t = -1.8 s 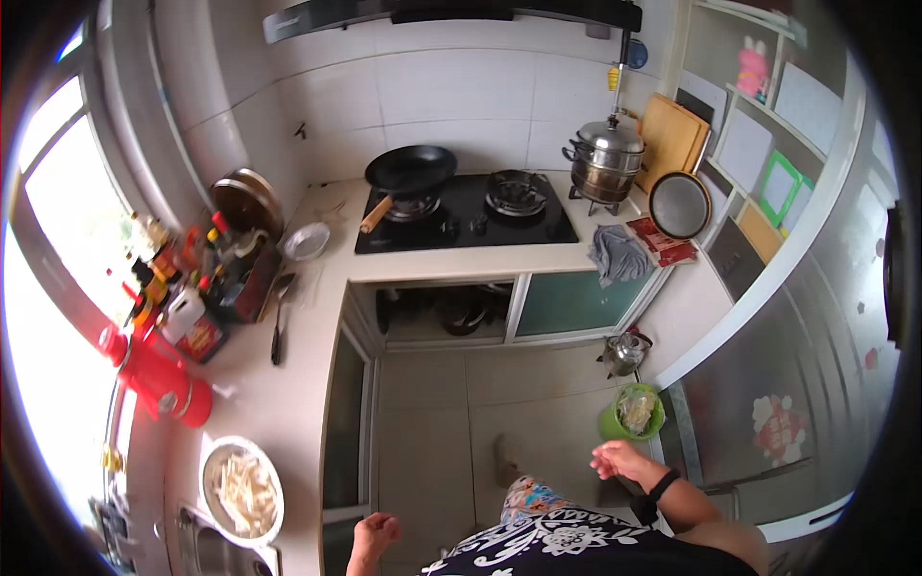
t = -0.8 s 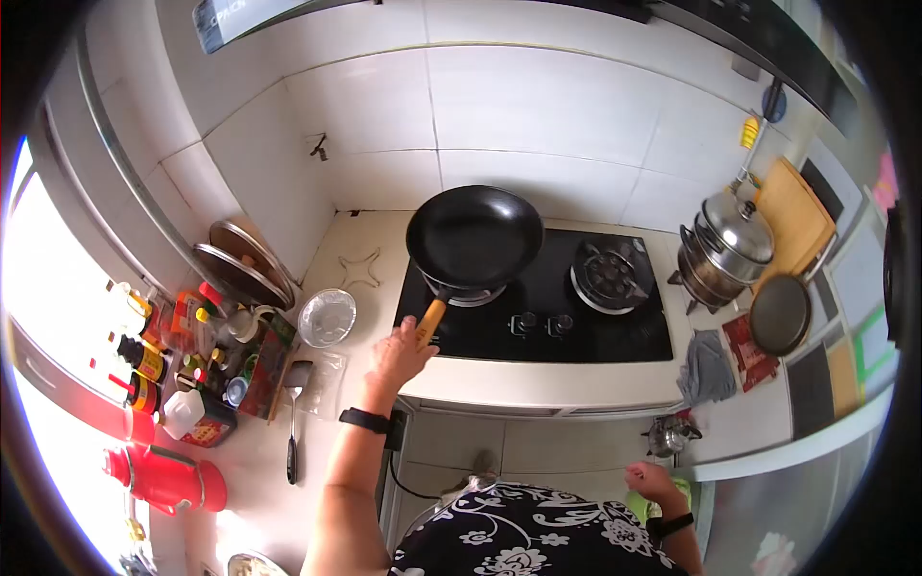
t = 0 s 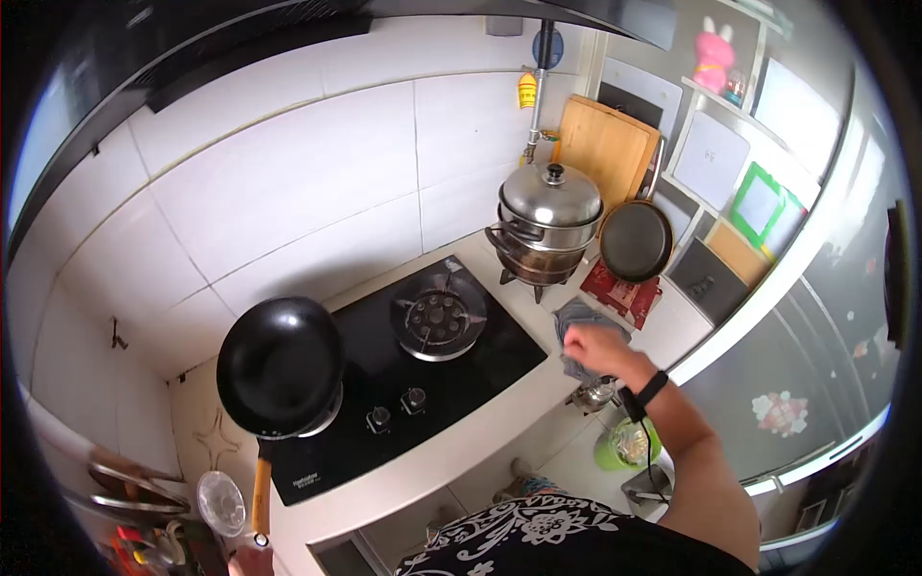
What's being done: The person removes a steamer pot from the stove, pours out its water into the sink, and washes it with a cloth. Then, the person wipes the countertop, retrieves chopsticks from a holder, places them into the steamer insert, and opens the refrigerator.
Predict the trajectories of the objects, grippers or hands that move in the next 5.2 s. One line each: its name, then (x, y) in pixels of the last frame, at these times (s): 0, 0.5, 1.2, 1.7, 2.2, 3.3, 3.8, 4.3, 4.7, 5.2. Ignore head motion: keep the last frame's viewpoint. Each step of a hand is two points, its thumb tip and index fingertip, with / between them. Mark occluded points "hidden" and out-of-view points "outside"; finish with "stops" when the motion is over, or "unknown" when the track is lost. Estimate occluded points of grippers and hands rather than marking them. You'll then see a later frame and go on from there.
steel lid with black knob: (550, 193) (551, 190) (643, 224) (602, 319) stops
perforated steel steamer insert: (547, 226) (547, 226) (547, 226) (550, 210) (540, 193) (415, 284) outside hidden hidden hidden
left hand: (265, 547)/(257, 554) (401, 436)/(399, 426) (525, 222)/(527, 235) (521, 214)/(526, 226) (528, 221)/(529, 218) (433, 378)/(427, 367) outside unknown
right hand: (568, 345)/(571, 340) (557, 168)/(561, 154) (669, 200)/(663, 186) (615, 304)/(611, 290) (610, 224)/(602, 237) (599, 234)/(591, 243) (612, 279)/(605, 288) unknown

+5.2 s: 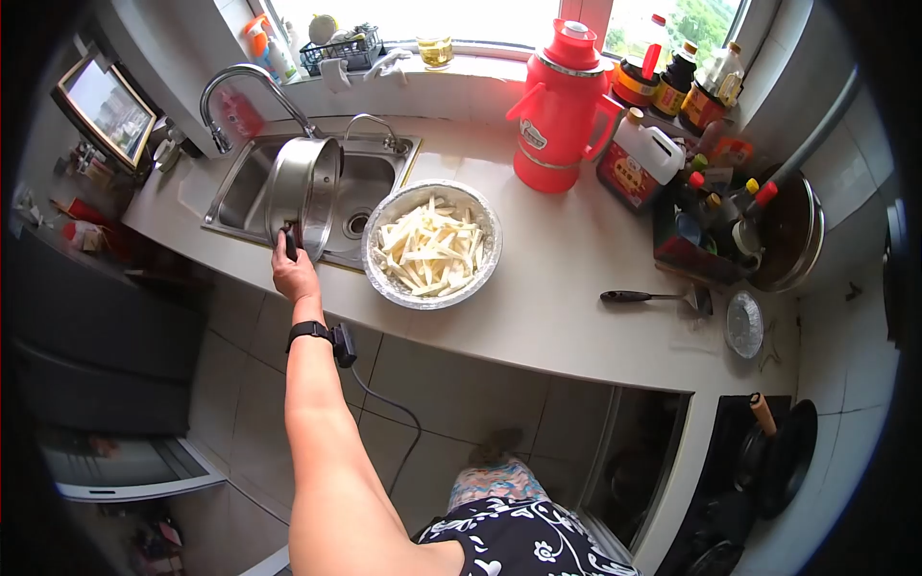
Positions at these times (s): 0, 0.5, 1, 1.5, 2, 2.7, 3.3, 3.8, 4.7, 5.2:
perforated steel steamer insert: (304, 197) (347, 195) (300, 226) (297, 264) hidden hidden hidden hidden (304, 263) (304, 263)
steel pot with black handles: hidden hidden hidden hidden hidden hidden hidden hidden (257, 483) (153, 352)
left hand: (296, 246)/(282, 229) (316, 241)/(308, 214) (292, 276)/(293, 275) (293, 311)/(307, 315) (446, 370)/(451, 379) unknown
right hand: (654, 525)/(645, 527) (653, 523)/(644, 526) (651, 524)/(642, 527) (649, 529)/(640, 531) outside unknown

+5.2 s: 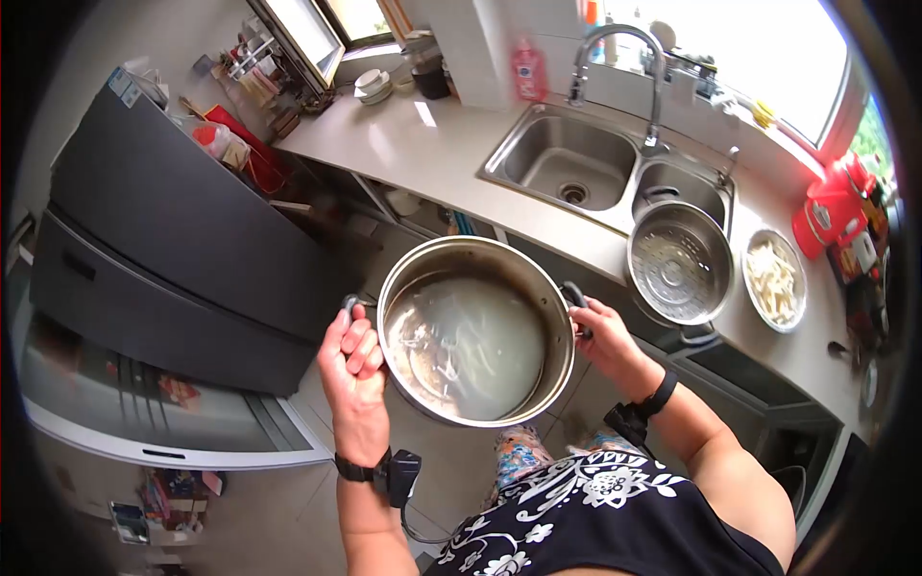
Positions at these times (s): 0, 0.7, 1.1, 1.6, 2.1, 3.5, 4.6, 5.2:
steel pot with black handles: (475, 331) (489, 140) (517, 86) (524, 72) (529, 60) (569, 131) (553, 127) (547, 122)
small gray dishcloth: hidden hidden hidden hidden hidden (698, 52) (593, 113) (562, 165)
left hand: (341, 306)/(358, 306) (429, 70)/(438, 75) (496, 54)/(502, 60) (527, 66)/(528, 69) (536, 66)/(536, 64) (517, 91)/(523, 95) (499, 93)/(507, 97) (493, 94)/(500, 100)
right hand: (572, 308)/(568, 300) (547, 165)/(561, 172) (557, 157)/(575, 158) (552, 149)/(565, 146) (590, 147)/(602, 143) (696, 49)/(698, 50) (604, 104)/(600, 109) (557, 164)/(566, 162)

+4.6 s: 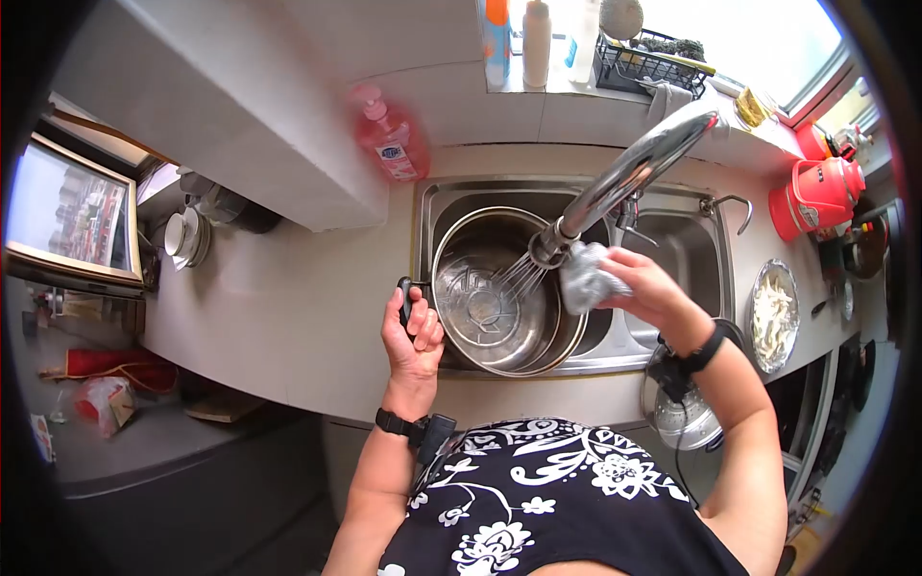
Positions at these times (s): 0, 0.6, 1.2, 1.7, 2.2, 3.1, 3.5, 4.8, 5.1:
steel pot with black handles: (507, 291) (493, 302) (503, 312) (493, 311) (487, 318) (494, 302) (504, 303) (492, 268) (523, 306)
small gray dishcloth: (588, 276) (511, 288) (529, 293) (513, 271) (525, 299) (488, 329) (483, 342) (564, 294) (589, 300)
left hand: (395, 286)/(414, 292) (386, 298)/(407, 307) (415, 304)/(439, 317) (402, 311)/(429, 324) (403, 323)/(431, 335) (399, 314)/(425, 325) (419, 310)/(445, 322) (546, 331)/(530, 323) (383, 274)/(409, 291)
right hand: (605, 252)/(595, 258) (506, 293)/(512, 276) (521, 287)/(513, 272) (495, 279)/(490, 278) (522, 307)/(525, 303) (489, 337)/(489, 335) (483, 349)/(483, 343) (581, 268)/(569, 273) (596, 270)/(591, 275)

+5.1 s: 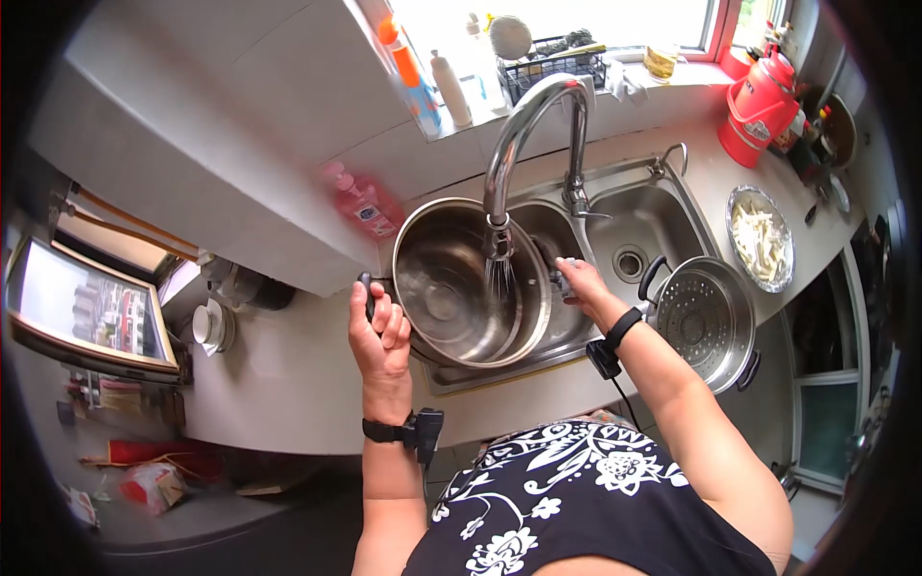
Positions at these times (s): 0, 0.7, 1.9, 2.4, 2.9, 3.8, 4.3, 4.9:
steel pot with black handles: (471, 282) (499, 309) (496, 318) (494, 316) (491, 314) (496, 320) (487, 318) (432, 296)
small gray dishcloth: (562, 284) (592, 244) (534, 339) (519, 289) (553, 312) (496, 307) (531, 295) (507, 287)
left hand: (360, 281)/(381, 290) (403, 333)/(421, 340) (411, 335)/(425, 344) (415, 334)/(427, 344) (415, 332)/(427, 341) (418, 334)/(430, 344) (407, 331)/(418, 342) (377, 308)/(392, 321)
right hand: (557, 254)/(558, 262) (577, 238)/(576, 239) (546, 350)/(540, 345) (530, 309)/(530, 308) (566, 326)/(561, 322) (507, 327)/(503, 320) (544, 301)/(532, 292) (512, 302)/(513, 299)

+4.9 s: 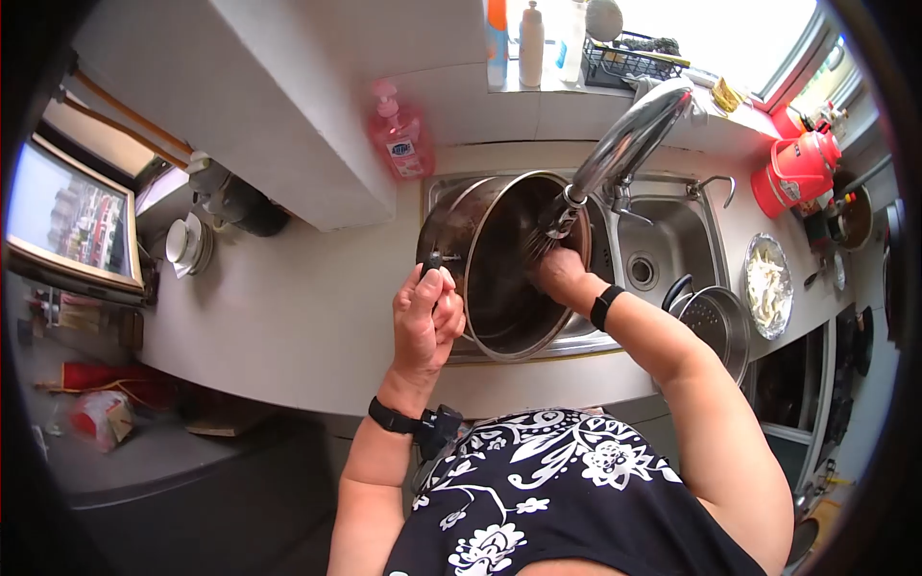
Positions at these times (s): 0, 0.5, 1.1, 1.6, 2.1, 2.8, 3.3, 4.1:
steel pot with black handles: (506, 265) (523, 271) (531, 262) (512, 236) (509, 218) (503, 206) (525, 278) (607, 274)
small gray dishcloth: (537, 265) (540, 272) (534, 254) (520, 268) (536, 271) (570, 251) (598, 258) (714, 259)
left hand: (434, 265)/(448, 284) (453, 269)/(466, 288) (457, 269)/(473, 287) (467, 251)/(479, 269) (510, 262)/(507, 273) (540, 291)/(524, 284) (407, 253)/(429, 266) (502, 254)/(516, 263)
right hand: (539, 282)/(539, 279) (539, 282)/(535, 276) (520, 245)/(515, 241) (512, 286)/(511, 275) (532, 263)/(528, 269) (568, 238)/(562, 252) (594, 246)/(599, 253) (722, 231)/(705, 239)

